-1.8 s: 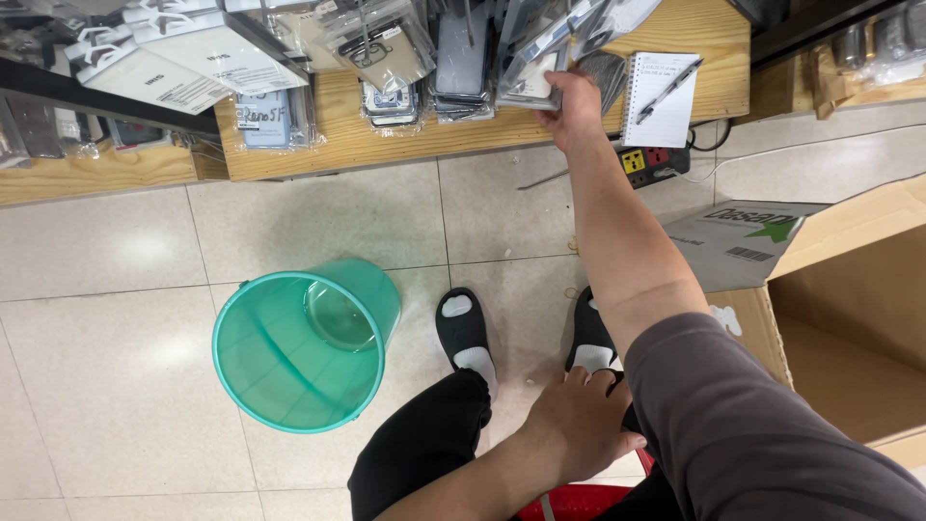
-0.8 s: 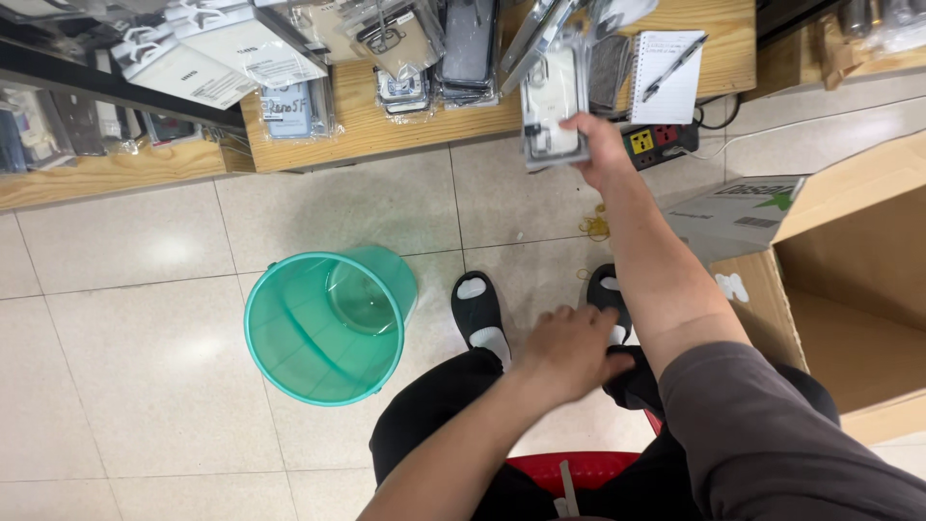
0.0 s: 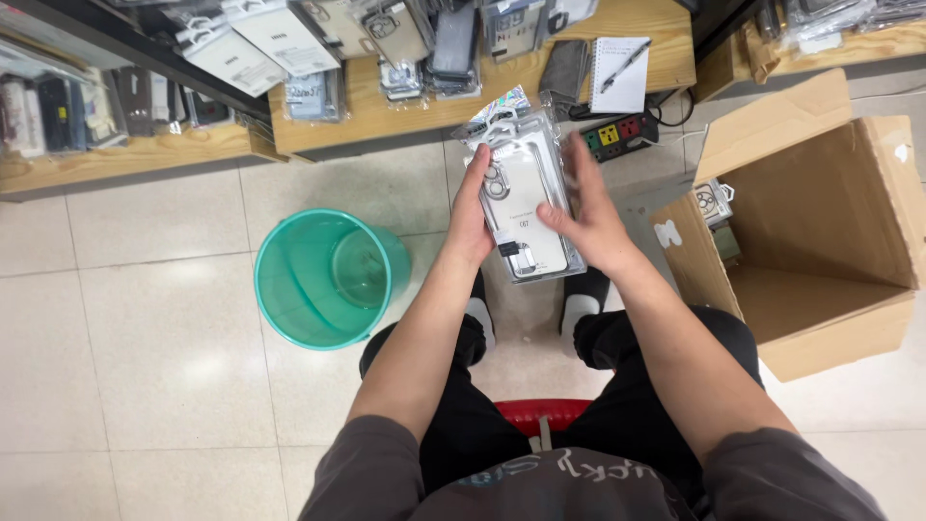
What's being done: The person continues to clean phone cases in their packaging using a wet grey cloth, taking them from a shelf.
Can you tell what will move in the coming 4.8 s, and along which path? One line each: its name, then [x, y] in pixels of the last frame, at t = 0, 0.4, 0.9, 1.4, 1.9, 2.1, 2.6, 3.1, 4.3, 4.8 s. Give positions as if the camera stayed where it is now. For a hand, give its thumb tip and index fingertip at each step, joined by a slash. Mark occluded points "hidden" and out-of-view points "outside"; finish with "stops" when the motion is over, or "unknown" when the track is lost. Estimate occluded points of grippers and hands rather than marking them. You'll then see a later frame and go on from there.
stack of packaged phone cases: [524, 195] [536, 194] [469, 196] [461, 209] [443, 209] stops
phone case in white IRIS package: [524, 200] [601, 168] [476, 171] [454, 178] [462, 176] [462, 176] [462, 176] [462, 176] [446, 215] [442, 212]
grey cloth: [564, 71] [564, 71] [564, 71] [564, 71] [564, 71] [564, 71] [566, 68] [622, 89] [609, 129] [614, 131]
left hand: [496, 143]/[523, 149] [492, 143]/[521, 148] [485, 176]/[462, 173] [470, 195]/[451, 198] [471, 177]/[440, 156] [548, 117]/[524, 141] [553, 101]/[545, 115] [629, 149]/[621, 147] [457, 229]/[432, 237] [477, 230]/[431, 237]
right hand: [535, 213]/[576, 141] [535, 201]/[569, 133] [540, 239]/[558, 203] [556, 243]/[573, 217] [560, 252]/[573, 222] [558, 254]/[566, 221] [561, 253]/[568, 221] [702, 113]/[690, 107] [664, 134]/[645, 131] [665, 139]/[652, 134]

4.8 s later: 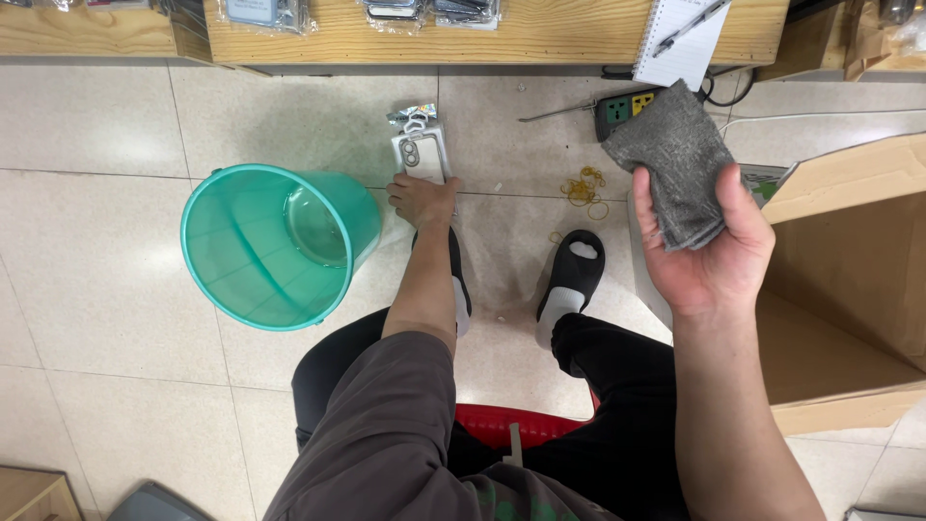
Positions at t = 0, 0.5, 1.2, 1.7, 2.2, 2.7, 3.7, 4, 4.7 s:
phone case in white IRIS package: [422, 164] [478, 171] outside outside outside [487, 485] [472, 435] [491, 457] [476, 474]
grey cloth: [674, 162] [707, 185] [648, 504] outside outside outside outside [484, 460] outside
left hand: [462, 187]/[407, 187] [507, 165]/[460, 148] [488, 456]/[534, 431] [506, 399]/[567, 419] [499, 411]/[571, 404] [443, 363]/[548, 373] [447, 349]/[508, 318] [475, 343]/[532, 338] [442, 353]/[517, 344]
right hand: [734, 174]/[713, 150] [706, 188]/[699, 165] [671, 438]/[677, 412] [673, 495]/[639, 443] [666, 451]/[700, 417] [475, 495]/[461, 472] [445, 518]/[441, 480] [483, 407]/[509, 348] [440, 492]/[454, 427]

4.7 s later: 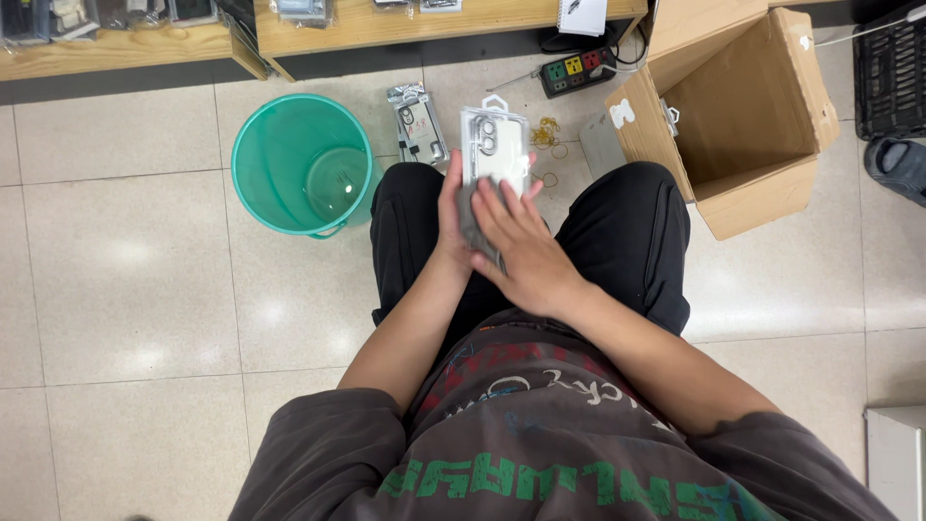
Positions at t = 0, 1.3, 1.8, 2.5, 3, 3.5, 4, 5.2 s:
phone case in white IRIS package: [496, 177] [510, 196] [507, 181] [490, 173] [495, 165] [482, 166] [496, 170] [522, 205]
grey cloth: [480, 220] [498, 119] [495, 230] [489, 215] [493, 190] [513, 171] [482, 192] [520, 157]
left hand: [458, 150]/[512, 146] [473, 166]/[514, 163] [481, 157]/[526, 153] [454, 157]/[509, 143] [456, 150]/[519, 142] [441, 163]/[503, 145] [457, 163]/[510, 142] [486, 163]/[543, 160]
right hand: [470, 265]/[475, 204] [484, 157]/[492, 105] [492, 297]/[482, 219] [488, 319]/[462, 219] [449, 269]/[467, 184] [476, 225]/[487, 161] [441, 270]/[449, 199] [505, 191]/[520, 132]

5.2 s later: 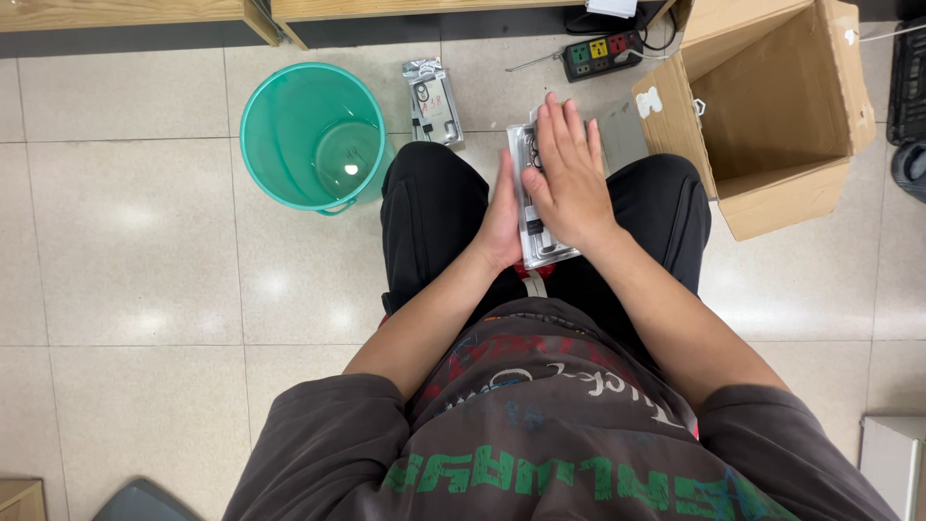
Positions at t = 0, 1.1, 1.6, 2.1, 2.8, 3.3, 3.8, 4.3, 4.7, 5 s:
phone case in white IRIS package: [540, 192] [507, 179] [498, 185] [506, 181] [488, 169] [478, 155] [475, 161] [504, 151] [519, 151] [542, 157]
grey cloth: [541, 142] [483, 192] [543, 113] [478, 189] [534, 115] [506, 134] [503, 136] [454, 188] [482, 165] [505, 145]
left hand: [507, 146]/[565, 146] [487, 150]/[525, 133] [475, 155]/[514, 132] [475, 152]/[516, 124] [465, 152]/[497, 111] [445, 148]/[472, 129] [429, 142]/[478, 109] [466, 172]/[501, 145] [491, 202]/[477, 191] [504, 203]/[490, 190]
right hand: [524, 177]/[543, 116] [467, 293]/[463, 205] [520, 171]/[536, 107] [461, 251]/[461, 191] [510, 159]/[540, 106] [482, 181]/[513, 124] [481, 182]/[505, 132] [437, 255]/[441, 193] [435, 241]/[451, 235] [459, 235]/[464, 221]

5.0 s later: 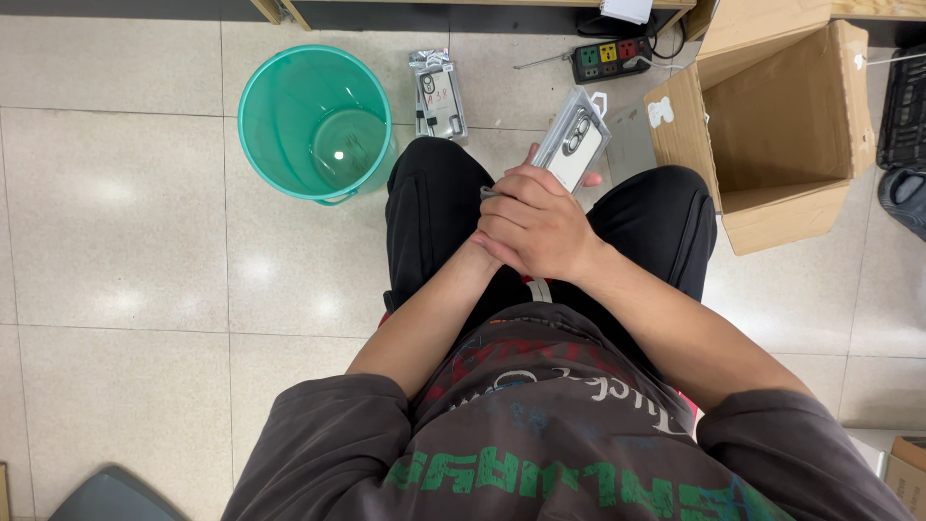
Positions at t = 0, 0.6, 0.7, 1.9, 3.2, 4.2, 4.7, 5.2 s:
phone case in white IRIS package: [558, 159] [542, 192] [543, 196] [558, 186] [550, 194] [539, 194] [544, 180] [535, 202]
grey cloth: [523, 145] [580, 105] [580, 114] [638, 80] [555, 159] [548, 122] [502, 189] [518, 131]
left hand: [516, 204]/[503, 190] [544, 164]/[579, 192] [548, 166]/[568, 188] [520, 156]/[566, 154] [520, 160]/[573, 163] [508, 151]/[564, 141] [491, 153]/[566, 147] [500, 160]/[548, 158]
right hand: [469, 234]/[474, 220] [568, 143]/[551, 136] [574, 148]/[554, 126] [652, 111]/[659, 74] [543, 175]/[596, 128] [534, 130]/[555, 94] [489, 241]/[482, 190] [500, 163]/[499, 118]

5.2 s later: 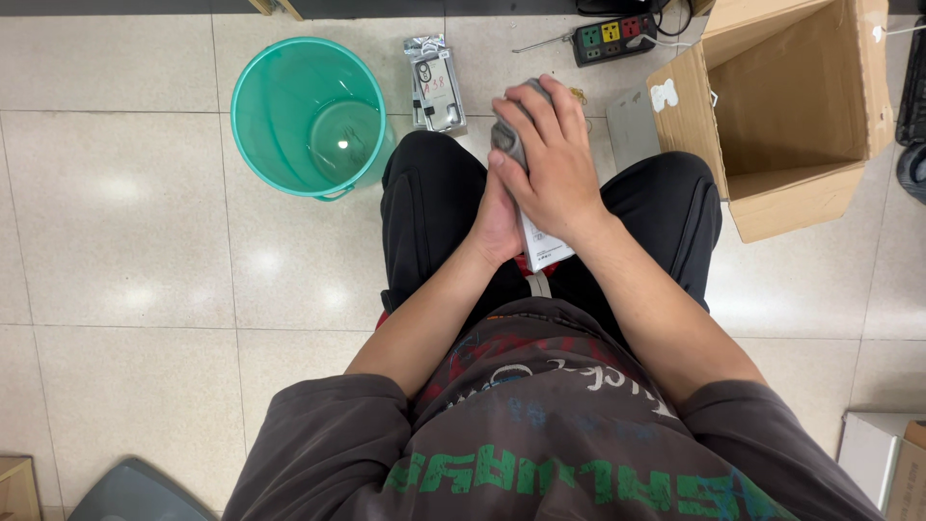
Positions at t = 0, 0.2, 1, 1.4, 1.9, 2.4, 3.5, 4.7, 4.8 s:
phone case in white IRIS package: [537, 195] [556, 197] [537, 178] [553, 197] [548, 174] [526, 182] [503, 187] [559, 211] [560, 204]
grey cloth: [517, 124] [516, 137] [518, 216] [550, 132] [519, 203] [503, 205] [539, 229] [619, 233] [629, 206]
left hand: [500, 153]/[549, 149] [534, 163]/[557, 165] [501, 131]/[566, 137] [526, 155]/[577, 162] [509, 135]/[575, 147] [492, 141]/[554, 147] [455, 168]/[544, 153] [521, 176]/[585, 168] [523, 172]/[577, 169]
right hand: [499, 158]/[496, 111] [497, 181]/[496, 130] [501, 271]/[500, 211] [534, 189]/[540, 121] [506, 260]/[504, 199] [490, 268]/[486, 207] [522, 282]/[526, 223] [598, 269]/[642, 193] [615, 241]/[651, 160]

